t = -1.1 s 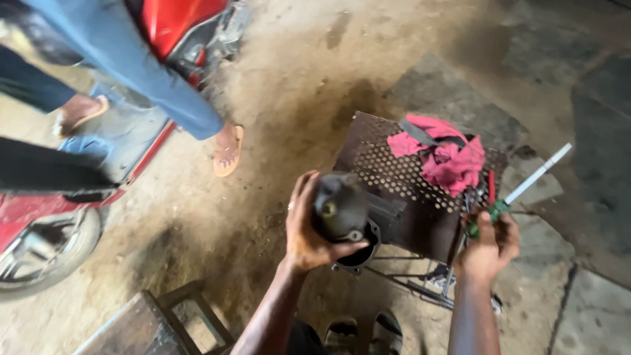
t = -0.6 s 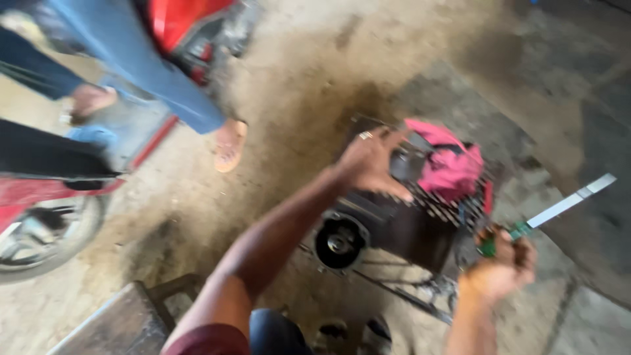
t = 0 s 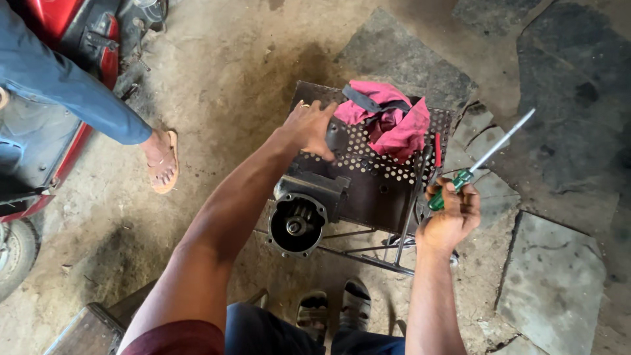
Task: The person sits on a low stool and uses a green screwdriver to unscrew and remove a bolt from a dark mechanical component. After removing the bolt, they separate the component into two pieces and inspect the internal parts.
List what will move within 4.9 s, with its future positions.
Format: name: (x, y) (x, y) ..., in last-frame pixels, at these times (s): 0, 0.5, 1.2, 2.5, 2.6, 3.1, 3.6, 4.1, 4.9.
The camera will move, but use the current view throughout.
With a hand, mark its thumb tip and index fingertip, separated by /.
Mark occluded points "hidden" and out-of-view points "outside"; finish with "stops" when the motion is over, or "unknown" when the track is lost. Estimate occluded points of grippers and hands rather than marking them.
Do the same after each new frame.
dark round metal cover: (333, 135) (330, 132) (316, 136) stops
green-handled screwdriver: (471, 171) (594, 182) (370, 204) (351, 194) stops
steel shaft and gear assembly: (297, 223) (297, 223) (297, 223) (297, 223) (297, 221) (296, 213) (296, 205) (327, 219) (293, 214)
left hand: (328, 162)/(334, 102) (326, 157)/(323, 103) (302, 224)/(291, 202) (304, 238)/(282, 177) (310, 244)/(286, 178) (296, 208)/(296, 199) (293, 204)/(298, 195) (342, 251)/(303, 205) (259, 213)/(313, 214)
right hand: (450, 185)/(457, 183) (567, 226)/(546, 187) (367, 213)/(372, 197) (307, 209)/(301, 194) (296, 214)/(290, 196) (304, 204)/(297, 204) (302, 190)/(294, 193) (371, 200)/(356, 198) (319, 192)/(311, 184)

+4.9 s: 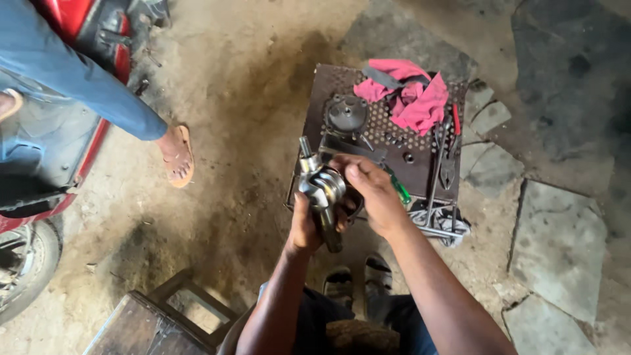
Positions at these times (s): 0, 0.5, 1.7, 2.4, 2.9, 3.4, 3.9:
right hand: (349, 165)/(336, 159) (332, 183)/(318, 164) (334, 202)/(323, 173) (329, 211)/(322, 175) (335, 203)/(321, 174) (333, 197)/(323, 174) (331, 206)/(324, 171)

